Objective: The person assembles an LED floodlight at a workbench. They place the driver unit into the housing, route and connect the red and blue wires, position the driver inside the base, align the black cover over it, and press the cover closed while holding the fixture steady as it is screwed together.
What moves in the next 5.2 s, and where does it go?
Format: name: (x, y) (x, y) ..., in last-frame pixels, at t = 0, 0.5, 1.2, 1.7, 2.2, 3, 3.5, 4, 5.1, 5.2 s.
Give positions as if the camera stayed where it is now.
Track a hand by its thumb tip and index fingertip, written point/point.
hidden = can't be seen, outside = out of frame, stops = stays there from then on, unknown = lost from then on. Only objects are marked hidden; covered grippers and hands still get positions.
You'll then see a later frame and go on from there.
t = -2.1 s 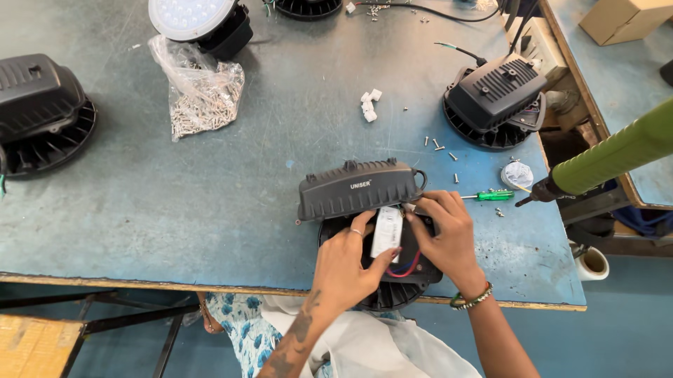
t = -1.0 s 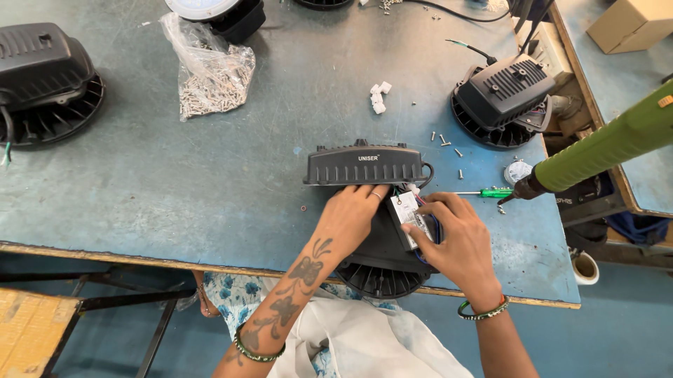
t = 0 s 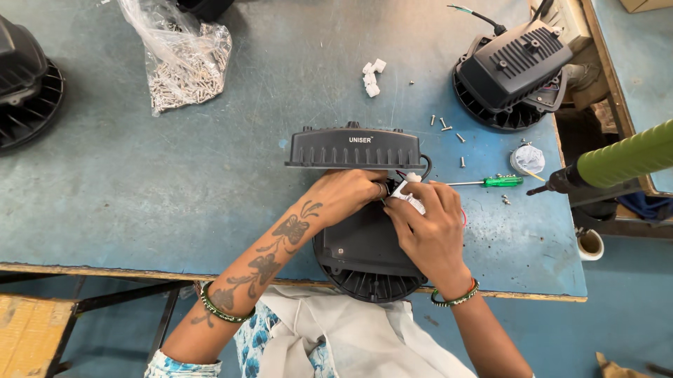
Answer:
black UNISER cover: (354, 149) (346, 149) (351, 167) (350, 169) (350, 172) (352, 167) (351, 175) (348, 176) (355, 168) (354, 170)
left hand: (372, 196)/(378, 195) (376, 198)/(382, 194) (373, 201)/(374, 180) (373, 199)/(376, 176) (368, 194)/(366, 165) (371, 203)/(375, 185) (375, 199)/(375, 185) (373, 197)/(375, 178) (373, 197)/(379, 185) (373, 198)/(378, 187)
right hand: (389, 211)/(392, 203) (395, 210)/(390, 203) (398, 214)/(389, 203) (398, 213)/(389, 204) (403, 210)/(394, 199) (401, 208)/(401, 200) (406, 223)/(385, 208) (402, 223)/(383, 207) (410, 225)/(391, 207) (410, 225)/(391, 205)

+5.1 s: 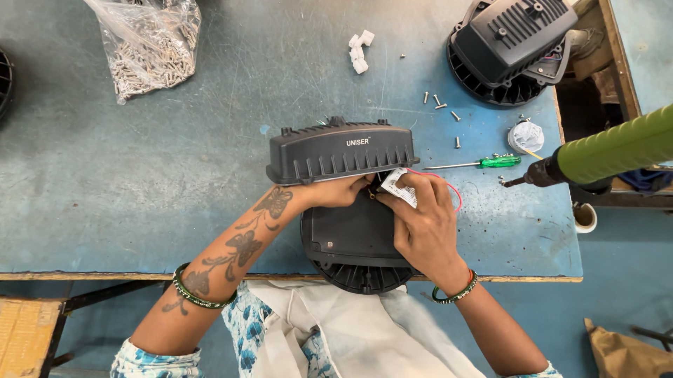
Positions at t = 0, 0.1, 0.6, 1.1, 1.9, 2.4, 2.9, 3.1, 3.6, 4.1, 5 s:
white-labelled LED driver with wires: (401, 188) (400, 188) (410, 199) (408, 195) (415, 177) stops
black UNISER cover: (343, 152) (342, 154) (342, 159) (339, 158) (333, 156) (319, 160) (321, 160) (329, 161) (336, 156) (329, 160) (323, 161)
small silver screw: hidden hidden hidden hidden hidden (518, 198) (520, 189) (520, 185) (394, 210) (489, 211) (492, 193)
left hand: (363, 183)/(368, 170) (362, 184)/(368, 172) (363, 186)/(369, 172) (363, 182)/(371, 163) (354, 182)/(357, 179) (350, 185)/(351, 181) (351, 187)/(352, 182) (352, 187)/(356, 179) (356, 187)/(360, 180) (353, 183)/(357, 179) (355, 186)/(354, 182)
right hand: (400, 213)/(380, 195) (400, 213)/(380, 193) (445, 213)/(431, 207) (404, 204)/(405, 180) (416, 198)/(427, 170) (515, 198)/(517, 191) (493, 178)/(500, 176) (511, 183)/(516, 177) (405, 215)/(403, 207) (488, 217)/(489, 203) (493, 200)/(499, 190)

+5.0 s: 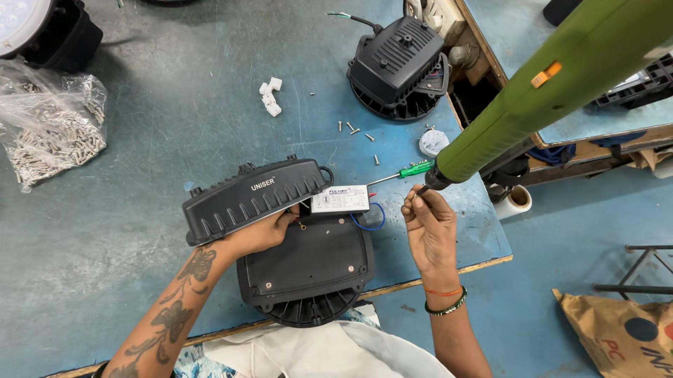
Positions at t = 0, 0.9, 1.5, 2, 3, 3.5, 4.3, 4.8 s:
small silver screw: (416, 195) (412, 201) (413, 193) (403, 200) (421, 202) (425, 196) (413, 203) (425, 191)
right hand: (419, 202)/(421, 192) (425, 206)/(416, 191) (416, 199)/(416, 185) (410, 208)/(407, 198) (427, 208)/(427, 198) (429, 205)/(427, 193) (416, 209)/(417, 198) (423, 197)/(429, 183)

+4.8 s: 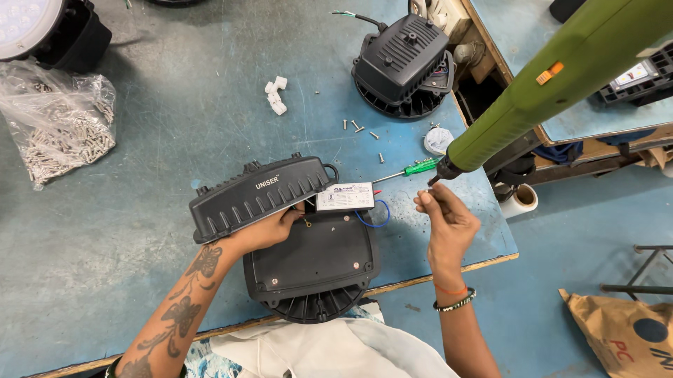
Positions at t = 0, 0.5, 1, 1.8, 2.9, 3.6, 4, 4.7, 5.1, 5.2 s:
black UNISER cover: (260, 197) (260, 197) (262, 196) (265, 197) (277, 188) (274, 186) stops
green electric screwdriver: (557, 82) (557, 82) (557, 82) (557, 82) (461, 162) (378, 182) (361, 180) (369, 166) stops
small silver screw: (427, 190) (430, 185) (414, 193) (410, 179) (408, 205) (332, 228) (304, 219) (308, 217) stops
left hand: (296, 215)/(295, 210) (296, 214)/(296, 206) (296, 213)/(298, 206) (297, 213)/(298, 209) (304, 212)/(308, 194) (298, 212)/(303, 205) (297, 213)/(299, 207) (299, 208)/(302, 195) (294, 213)/(301, 202) (294, 214)/(302, 203)
right hand: (425, 196)/(431, 182) (430, 192)/(435, 179) (410, 199)/(415, 190) (405, 183)/(411, 175) (561, 148)/(500, 82) (453, 188)/(406, 124) (385, 205)/(365, 148) (375, 194)/(359, 149) (370, 194)/(354, 151) (369, 196)/(356, 152)

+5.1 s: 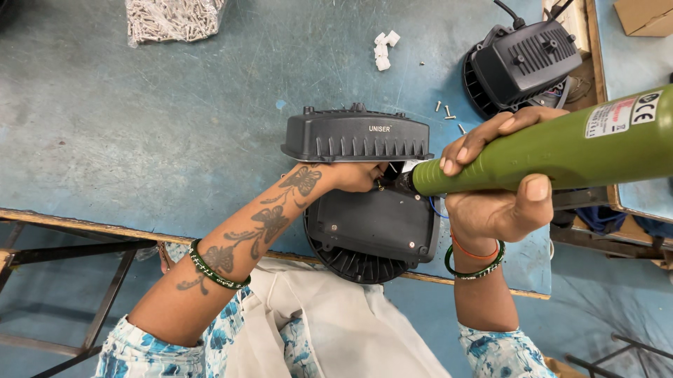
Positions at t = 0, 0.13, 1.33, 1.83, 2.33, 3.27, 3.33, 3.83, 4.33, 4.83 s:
white-labelled LED driver with wires: (411, 166) (411, 166) (411, 166) (411, 166) (411, 166) (411, 166) (411, 166) (411, 166) (411, 166) (424, 181)
black UNISER cover: (357, 138) (358, 137) (358, 137) (357, 137) (359, 137) (355, 140) (354, 140) (357, 137) (375, 100) (382, 99)
green electric screwdriver: (552, 149) (553, 148) (537, 142) (549, 155) (548, 151) (632, 150) (657, 156) outside stops
left hand: (368, 173)/(376, 165) (367, 173)/(376, 166) (368, 175)/(374, 168) (368, 174)/(375, 169) (371, 173)/(378, 163) (372, 170)/(376, 165) (373, 172)/(377, 165) (373, 174)/(378, 165) (314, 150)/(324, 144) (409, 190)/(430, 155)
right hand: (540, 178)/(513, 132) (541, 180)/(515, 133) (515, 174)/(492, 130) (534, 189)/(505, 139) (531, 188)/(503, 138) outside/(659, 124) outside (401, 168)/(388, 112) (425, 122)/(423, 77) (424, 126)/(429, 80)

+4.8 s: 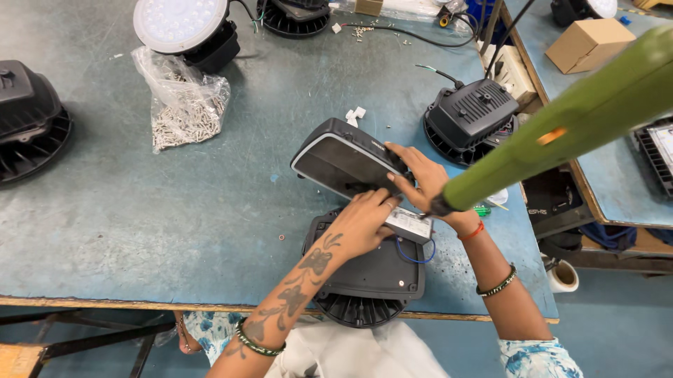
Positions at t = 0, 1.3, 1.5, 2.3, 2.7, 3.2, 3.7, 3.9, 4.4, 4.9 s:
white-labelled LED driver with wires: (408, 224) (380, 241) (375, 246) (370, 247) (352, 260) (355, 256) (385, 240) (375, 254) (356, 250) (348, 249)
black UNISER cover: (351, 162) (331, 204) (329, 204) (328, 203) (323, 198) (324, 196) (326, 203) (326, 203) (326, 203) (331, 209)
left hand: (393, 233)/(404, 200) (362, 246)/(378, 222) (361, 249)/(375, 227) (355, 251)/(370, 224) (347, 268)/(359, 239) (352, 264)/(361, 234) (311, 260)/(312, 234) (309, 255)/(307, 228) (363, 259)/(328, 240) (364, 264)/(331, 239)
right hand: (390, 177)/(386, 142) (410, 238)/(405, 224) (411, 233)/(408, 217) (422, 223)/(419, 211) (406, 262)/(394, 254) (354, 281)/(360, 247) (399, 244)/(386, 227) (388, 260)/(375, 238) (381, 245)/(374, 238) (352, 196)/(330, 172)

